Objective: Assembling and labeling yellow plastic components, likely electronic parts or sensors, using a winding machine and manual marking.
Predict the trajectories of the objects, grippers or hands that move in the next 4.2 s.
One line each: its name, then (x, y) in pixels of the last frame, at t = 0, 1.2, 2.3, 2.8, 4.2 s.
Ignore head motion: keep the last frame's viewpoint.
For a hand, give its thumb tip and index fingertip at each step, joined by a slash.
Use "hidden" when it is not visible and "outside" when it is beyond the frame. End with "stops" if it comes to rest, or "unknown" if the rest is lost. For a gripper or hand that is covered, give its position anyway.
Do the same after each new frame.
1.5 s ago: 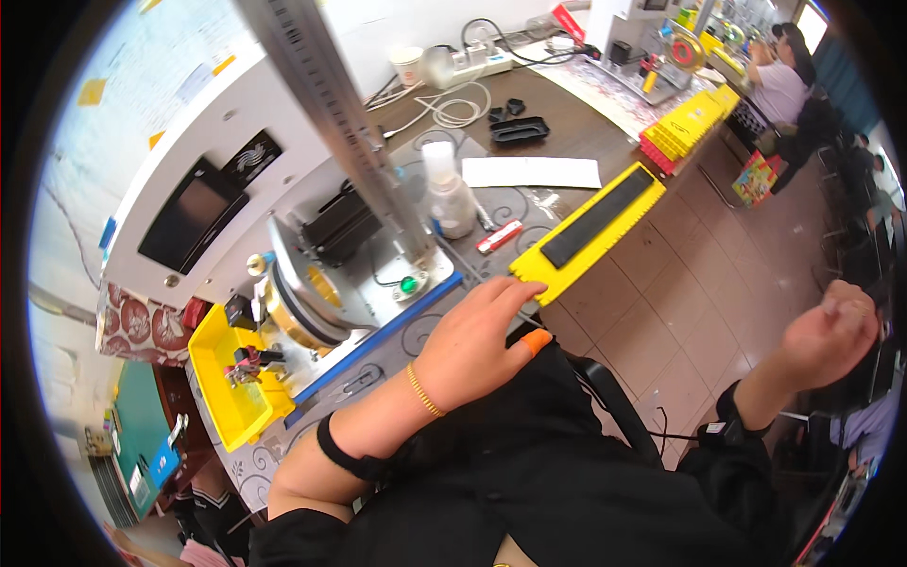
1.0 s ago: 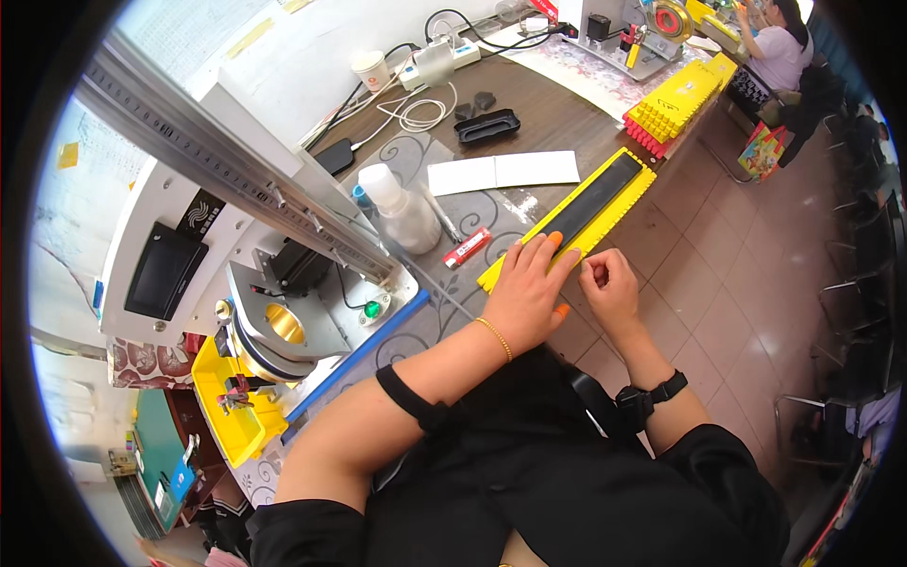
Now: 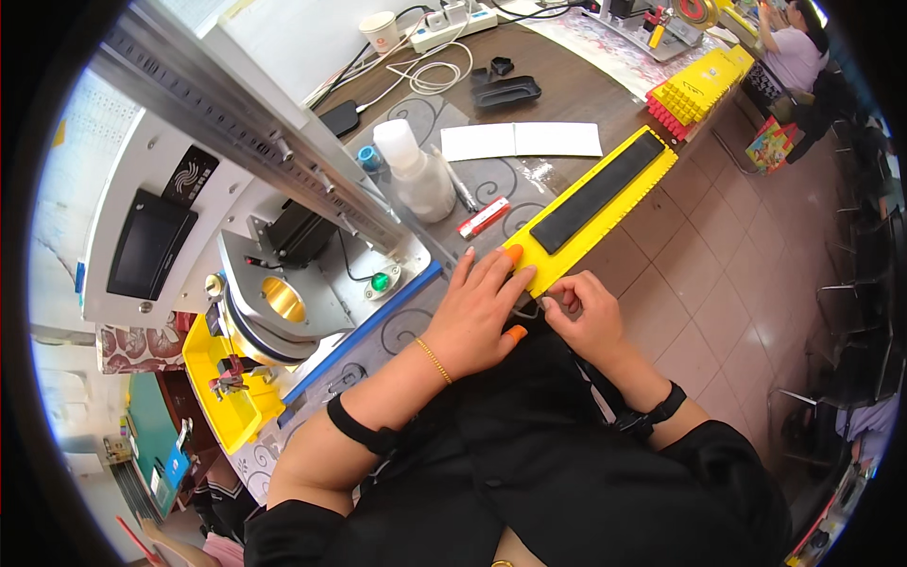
left hand: (518, 330)/(531, 269) (404, 243)/(442, 231) (418, 299)/(444, 305) (418, 329)/(438, 336) (423, 331)/(440, 335)
right hand: (550, 302)/(559, 291) (413, 158)/(422, 149) (373, 142)/(383, 142) (422, 282)/(430, 315) (374, 169)/(380, 165)

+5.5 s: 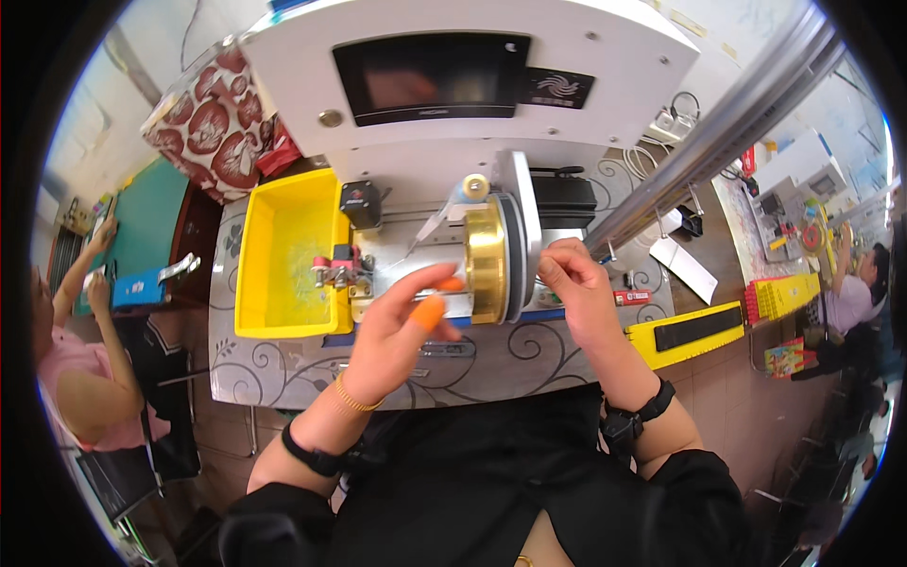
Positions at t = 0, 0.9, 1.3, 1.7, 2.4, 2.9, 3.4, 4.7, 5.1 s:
left hand: (435, 296)/(447, 272) (420, 291)/(432, 295) (421, 297)/(438, 298) (425, 307)/(433, 296) (610, 324)/(608, 274) (631, 261)/(628, 253) (610, 310)/(611, 325) (533, 360)/(535, 346) (514, 362)/(516, 350)
right hand: (538, 262)/(529, 259) (583, 308)/(568, 317) (485, 318)/(476, 298) (578, 324)/(576, 312) (675, 229)/(665, 217) (677, 211)/(670, 200) (648, 234)/(649, 226) (728, 344)/(724, 335) (713, 339)/(707, 330)

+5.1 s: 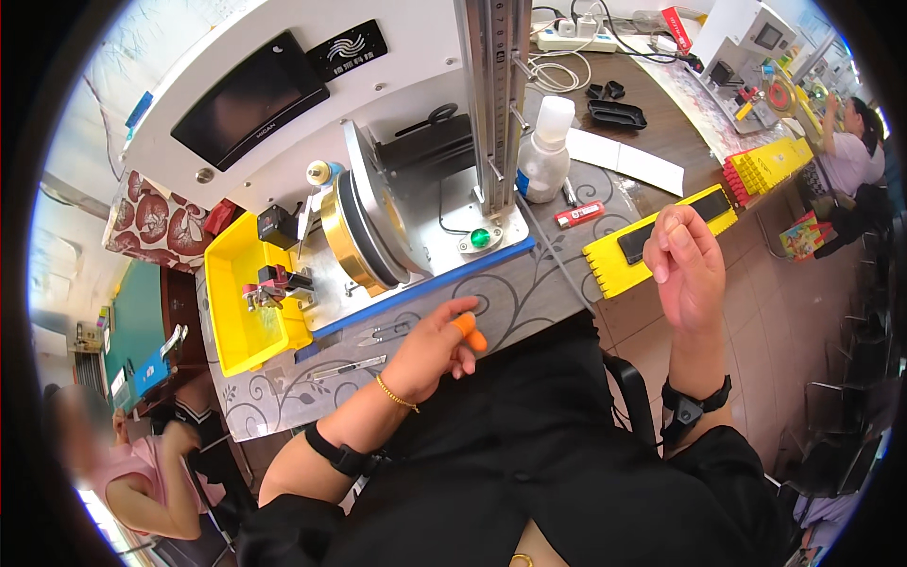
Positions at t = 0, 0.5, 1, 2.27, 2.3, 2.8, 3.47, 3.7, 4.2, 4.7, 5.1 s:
left hand: (471, 322)/(478, 310) (451, 273)/(465, 284) (432, 306)/(443, 310) (380, 371)/(393, 374) (382, 373)/(394, 374) (397, 371)/(403, 362) (537, 353)/(549, 341) (533, 350)/(544, 338) (538, 335)/(543, 325) (574, 333)/(573, 324) (559, 321)/(549, 322)
right hand: (677, 230)/(666, 222) (663, 232)/(653, 229) (638, 238)/(629, 239) (713, 247)/(699, 242) (712, 248)/(698, 243) (707, 252)/(695, 247) (574, 349)/(577, 343) (565, 343)/(566, 337) (569, 336)/(567, 327) (713, 327)/(711, 320) (663, 275)/(664, 278)

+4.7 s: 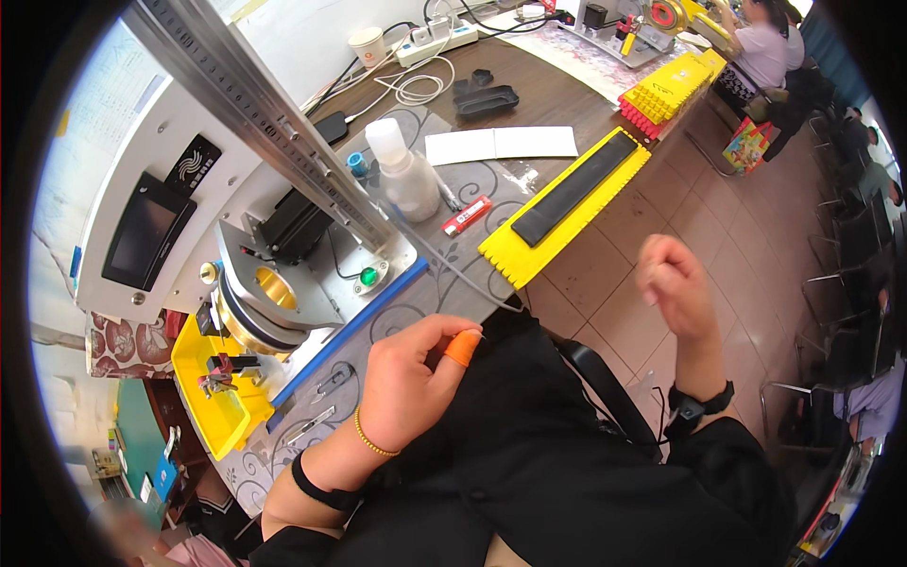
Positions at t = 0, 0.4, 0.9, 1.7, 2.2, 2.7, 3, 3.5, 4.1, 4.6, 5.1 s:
left hand: (473, 341)/(471, 333) (473, 329)/(467, 332) (467, 322)/(460, 328) (467, 327)/(466, 336) (470, 328)/(463, 336) (468, 333)/(460, 338) (467, 328)/(462, 336) (458, 330)/(462, 315) (466, 342)/(458, 326) (521, 279)/(512, 233) (532, 239)/(516, 204)
right hand: (638, 282)/(635, 275) (581, 242)/(585, 245) (575, 247)/(581, 246) (490, 330)/(485, 316) (501, 317)/(498, 302) (502, 313)/(502, 300) (487, 328)/(482, 302) (492, 323)/(496, 312) (496, 324)/(500, 312) (624, 250)/(629, 243) (530, 269)/(527, 285)

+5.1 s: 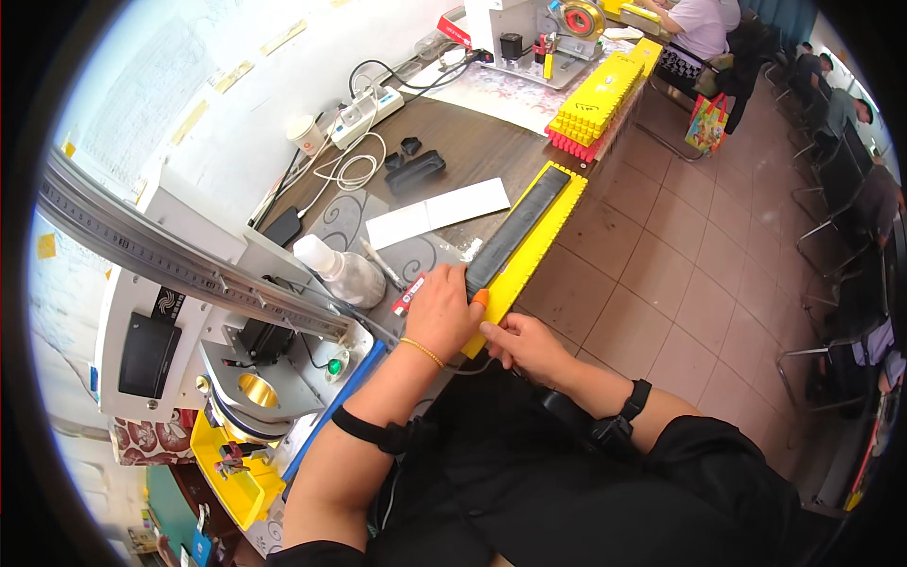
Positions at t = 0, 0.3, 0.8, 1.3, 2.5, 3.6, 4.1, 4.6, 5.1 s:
yellow notched board with sticker: (526, 258) (523, 272) (535, 285) (565, 277) (408, 245) (215, 365) (138, 430) hidden hidden
long flat black bar: (514, 231) (500, 230) (491, 241) (481, 252) hidden hidden (474, 262) stops
left hand: (480, 299)/(460, 267) (465, 291)/(447, 262) (450, 304)/(433, 271) (428, 295)/(430, 284) (275, 455)/(293, 410) (192, 500)/(226, 467) (158, 475)/(232, 472) (270, 481)/(306, 466) (348, 496)/(353, 487)
right hand: (483, 329)/(488, 341) (502, 343)/(500, 351) (531, 369)/(528, 376) (538, 361)/(533, 365) (423, 492)/(380, 516) outside outside unknown

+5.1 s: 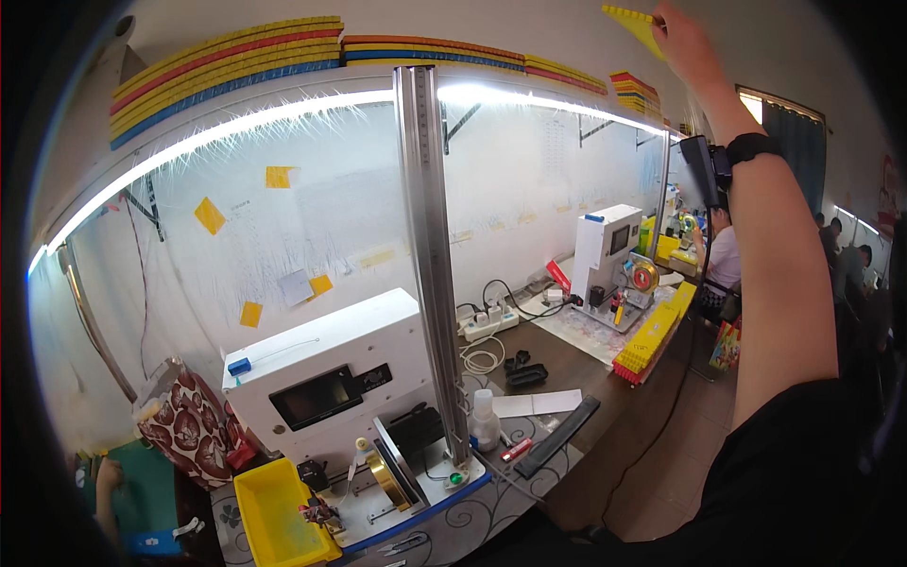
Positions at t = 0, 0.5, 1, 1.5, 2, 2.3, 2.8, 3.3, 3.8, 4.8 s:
yellow notched board with sticker: (638, 26) (549, 39) (538, 52) (533, 50) (531, 52) (535, 51) (563, 60) hidden hidden hidden
yellow notched board with black writing: (651, 335) (651, 335) (651, 335) (651, 335) (651, 335) (651, 335) (651, 335) (651, 335) (647, 341) (691, 340)
right hand: (665, 24)/(666, 15) (570, 37)/(568, 32) (552, 45)/(547, 39) (545, 46)/(538, 38) (542, 48)/(539, 45) (552, 45)/(543, 38) (618, 114)/(618, 104) (668, 301)/(670, 292) (649, 352)/(653, 372) (686, 364)/(684, 376)

